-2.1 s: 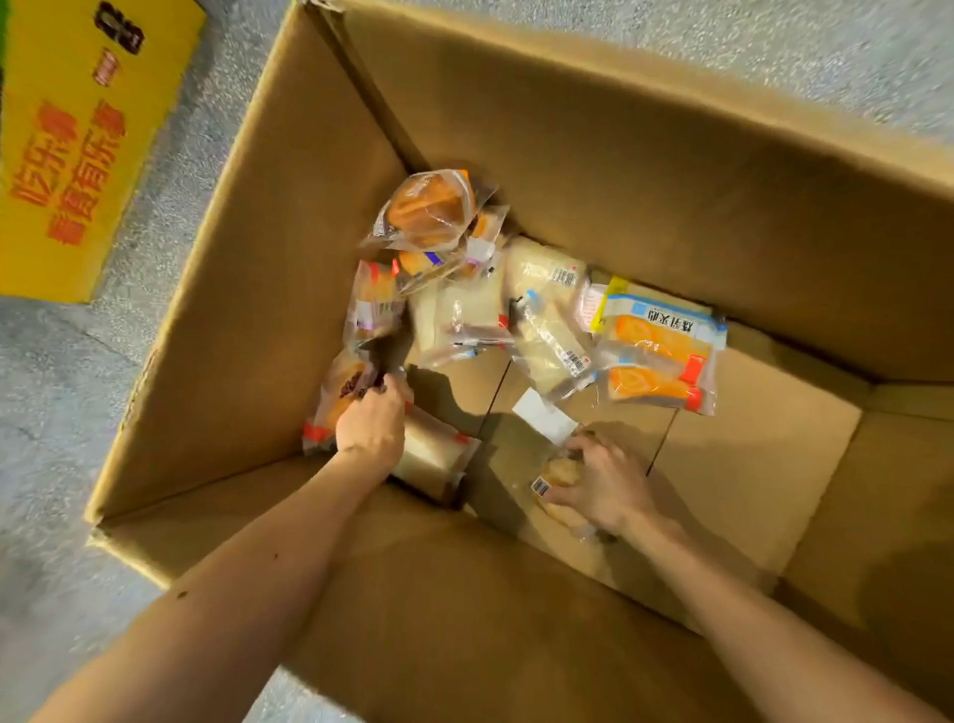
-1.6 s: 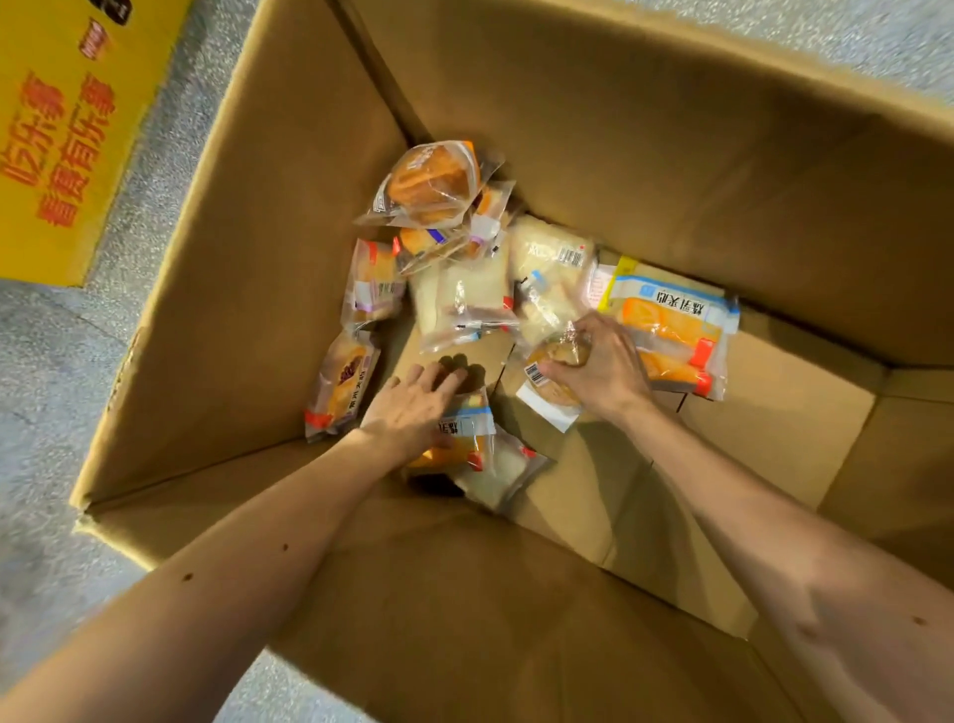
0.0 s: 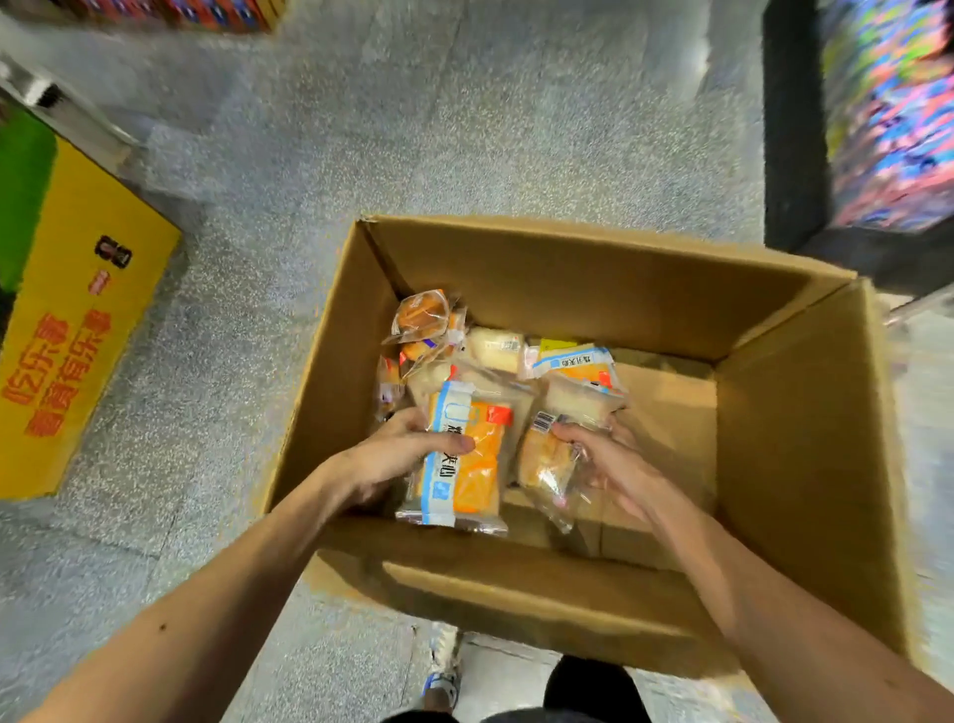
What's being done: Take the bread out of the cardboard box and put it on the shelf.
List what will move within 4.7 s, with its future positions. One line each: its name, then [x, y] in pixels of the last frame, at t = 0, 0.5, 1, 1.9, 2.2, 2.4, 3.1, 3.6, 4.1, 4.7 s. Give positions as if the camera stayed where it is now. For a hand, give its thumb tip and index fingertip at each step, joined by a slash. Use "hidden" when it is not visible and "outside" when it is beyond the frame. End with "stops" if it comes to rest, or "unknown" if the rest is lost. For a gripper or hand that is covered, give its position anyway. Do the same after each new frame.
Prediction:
blue-label sandwich bread pack: [462, 459] outside hidden hidden hidden hidden hidden hidden hidden hidden
blue-label sandwich bread pack: [484, 388] outside hidden hidden hidden hidden hidden hidden hidden hidden
blue-label sandwich bread pack: [578, 402] outside hidden hidden hidden hidden hidden hidden hidden hidden
round bun in blue-striped wrapper: [549, 465] outside hidden hidden hidden hidden hidden hidden hidden hidden
left hand: [473, 455]/[470, 436] [815, 711]/[811, 630] unknown
right hand: [545, 428]/[560, 411] outside/[854, 628] unknown

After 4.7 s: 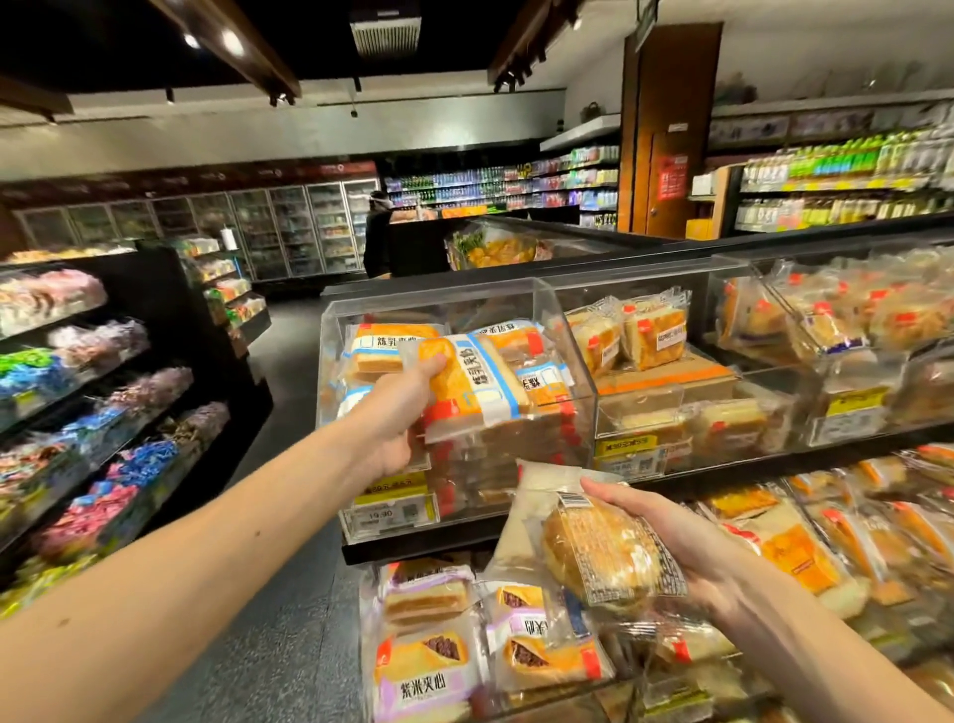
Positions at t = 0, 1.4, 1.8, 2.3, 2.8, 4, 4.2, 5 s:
blue-label sandwich bread pack: [470, 383] [522, 392] stops
blue-label sandwich bread pack: [537, 510] [567, 428] [473, 418] [415, 350] [416, 333] [392, 327] stops
round bun in blue-striped wrapper: [604, 555] [645, 484] [561, 487] [578, 493] [569, 471] [602, 498] [747, 564] outside
left hand: [450, 360]/[469, 374] [567, 376]/[552, 420] [483, 407]/[472, 414] [365, 358]/[380, 347] [421, 340]/[401, 322] [601, 520]/[589, 437] [724, 559]/[714, 498] outside
right hand: [575, 489]/[558, 523] [614, 415]/[586, 444] [540, 448]/[522, 471] [560, 430]/[528, 458] [563, 403]/[534, 425] [649, 500]/[624, 534] [810, 587]/[759, 581] outside

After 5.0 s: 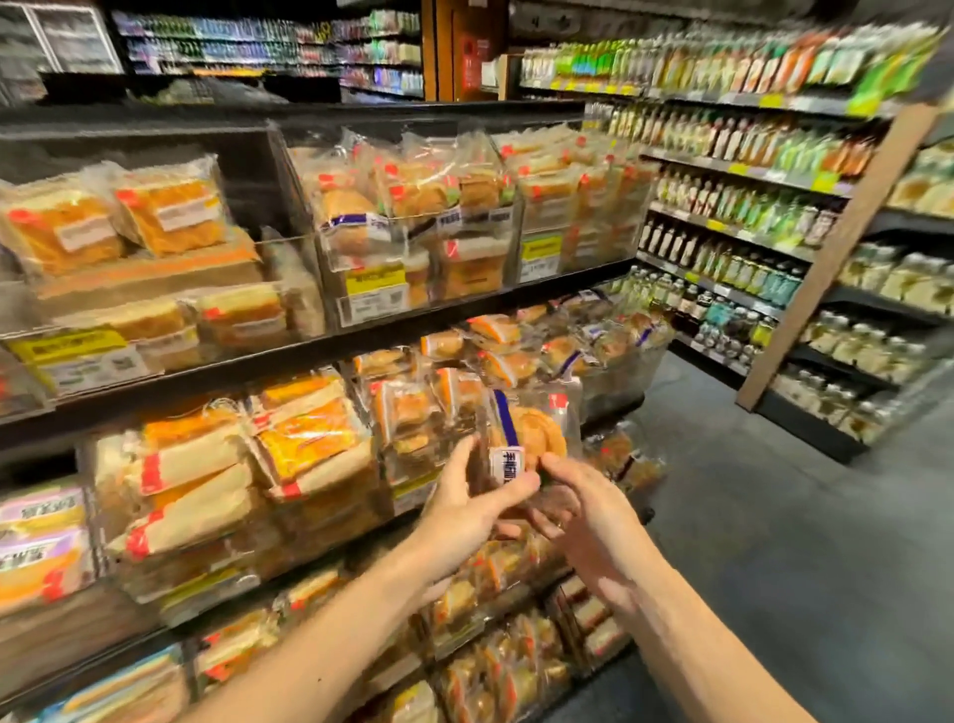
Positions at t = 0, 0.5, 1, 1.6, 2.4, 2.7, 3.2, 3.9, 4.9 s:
round bun in blue-striped wrapper: [526, 437] [627, 406] [586, 306] [569, 318] hidden hidden hidden hidden hidden
left hand: [537, 470]/[501, 432] [633, 416]/[614, 380] [587, 328]/[576, 299] [577, 331]/[564, 301] outside unknown
right hand: [534, 459]/[529, 461] [646, 412]/[653, 396] [597, 307]/[597, 298] [586, 329]/[585, 311] outside unknown

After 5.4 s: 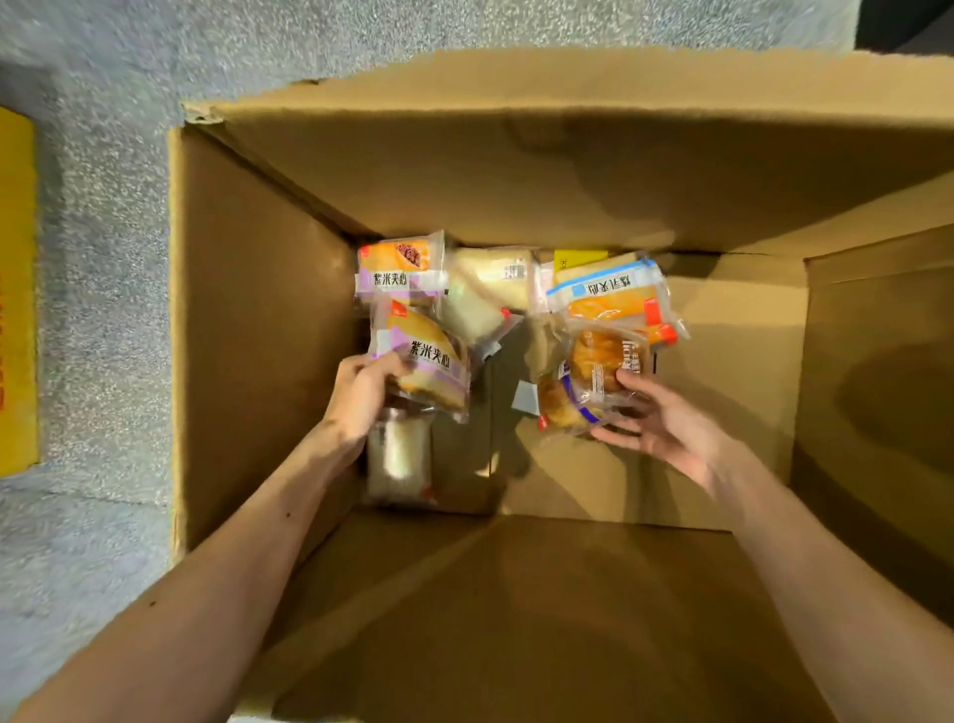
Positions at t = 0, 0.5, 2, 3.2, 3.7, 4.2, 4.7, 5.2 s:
purple-label sandwich bread pack: [423, 358] [403, 291] [483, 454] hidden hidden hidden hidden hidden
purple-label sandwich bread pack: [400, 268] [400, 268] [506, 359] hidden hidden hidden hidden hidden
round bun in blue-striped wrapper: [569, 402] [588, 423] [659, 488] hidden hidden hidden hidden hidden
round bun in orange-striped wrapper: [608, 361] [604, 372] [669, 412] hidden hidden hidden hidden hidden
left hand: [413, 372]/[425, 370] [401, 290]/[413, 306] [477, 448]/[475, 417] unknown
right hand: [614, 384]/[604, 377] [599, 399]/[605, 389] [682, 465]/[669, 415] unknown

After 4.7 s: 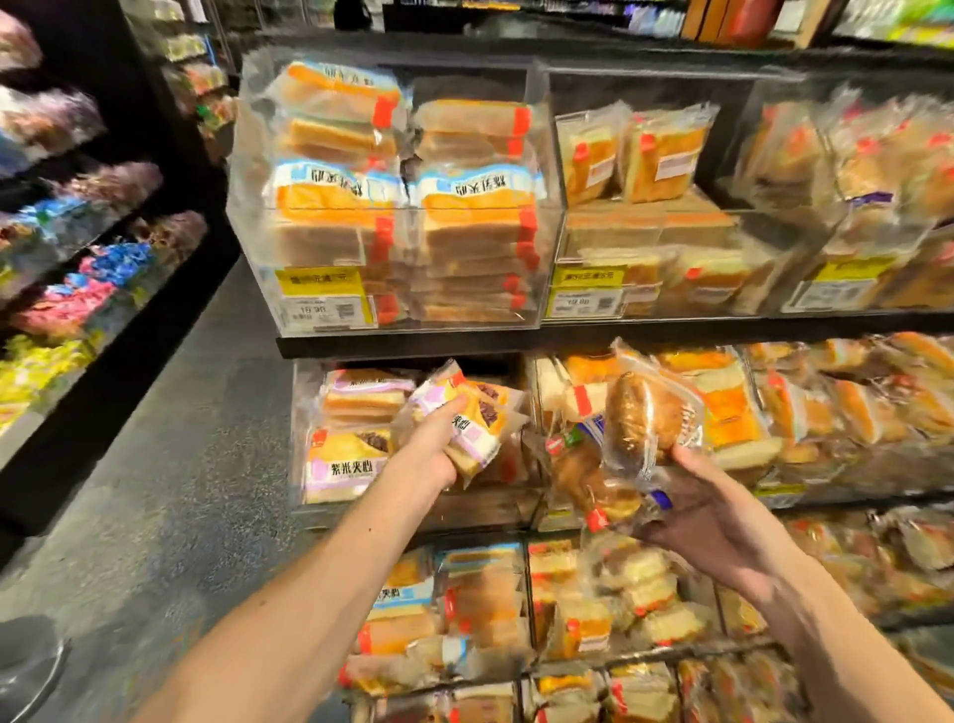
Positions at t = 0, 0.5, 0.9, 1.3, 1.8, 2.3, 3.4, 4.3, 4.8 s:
purple-label sandwich bread pack: [462, 417] [484, 421] [400, 439] [370, 392] stops
purple-label sandwich bread pack: [504, 410] [459, 387] stops
round bun in blue-striped wrapper: [596, 480] [583, 471] [545, 465] [492, 475] [455, 456] [441, 465] [892, 512] outside outside
round bun in orange-striped wrapper: [650, 417] [643, 400] [586, 392] [516, 404] [473, 385] [449, 401] outside outside outside
left hand: [477, 402]/[486, 412] [475, 397]/[485, 404] [383, 406]/[399, 417] [379, 403]/[377, 402] [378, 386]/[392, 393] [398, 450]/[415, 455] outside outside outside
right hand: [668, 459]/[612, 442] [669, 443]/[617, 429] [612, 439]/[563, 419] [534, 448]/[498, 428] [469, 424]/[458, 415] [446, 438]/[443, 412] outside outside outside

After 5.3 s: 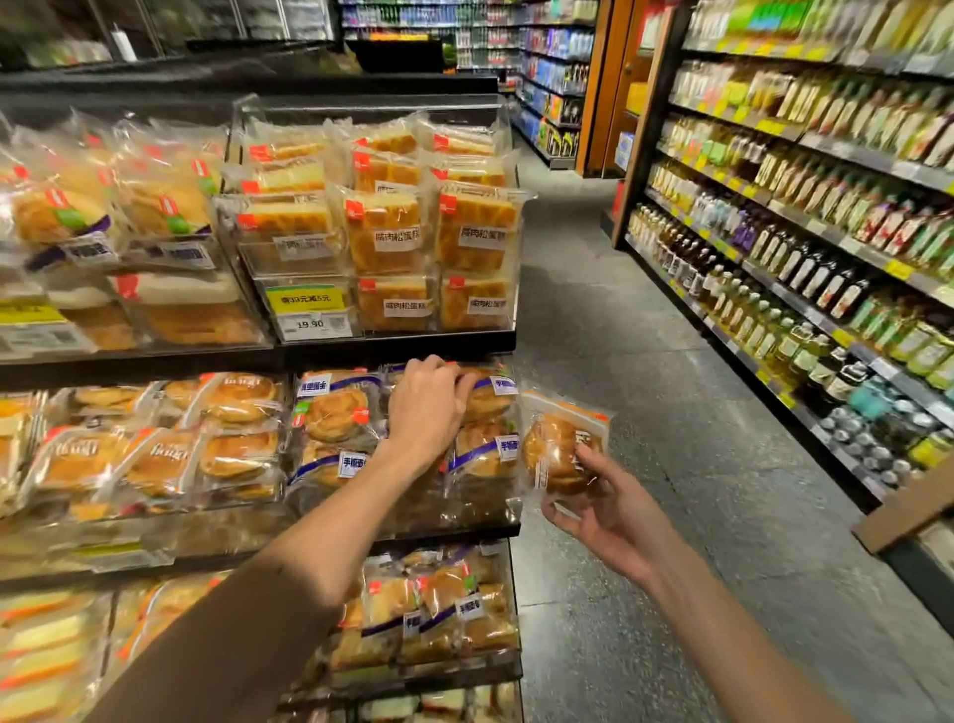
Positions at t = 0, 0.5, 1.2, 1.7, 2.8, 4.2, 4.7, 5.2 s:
round bun in blue-striped wrapper: [484, 391] [494, 385] [508, 376] [508, 376] [508, 376] hidden hidden hidden
round bun in orange-striped wrapper: [562, 449] [475, 425] outside outside [49, 419] hidden hidden hidden
left hand: [470, 371]/[456, 374] [461, 381]/[449, 350] outside outside [17, 446]/[5, 400] unknown
right hand: [569, 454]/[553, 454] [485, 438]/[475, 412] outside [20, 469]/[66, 465] [51, 460]/[106, 402] unknown

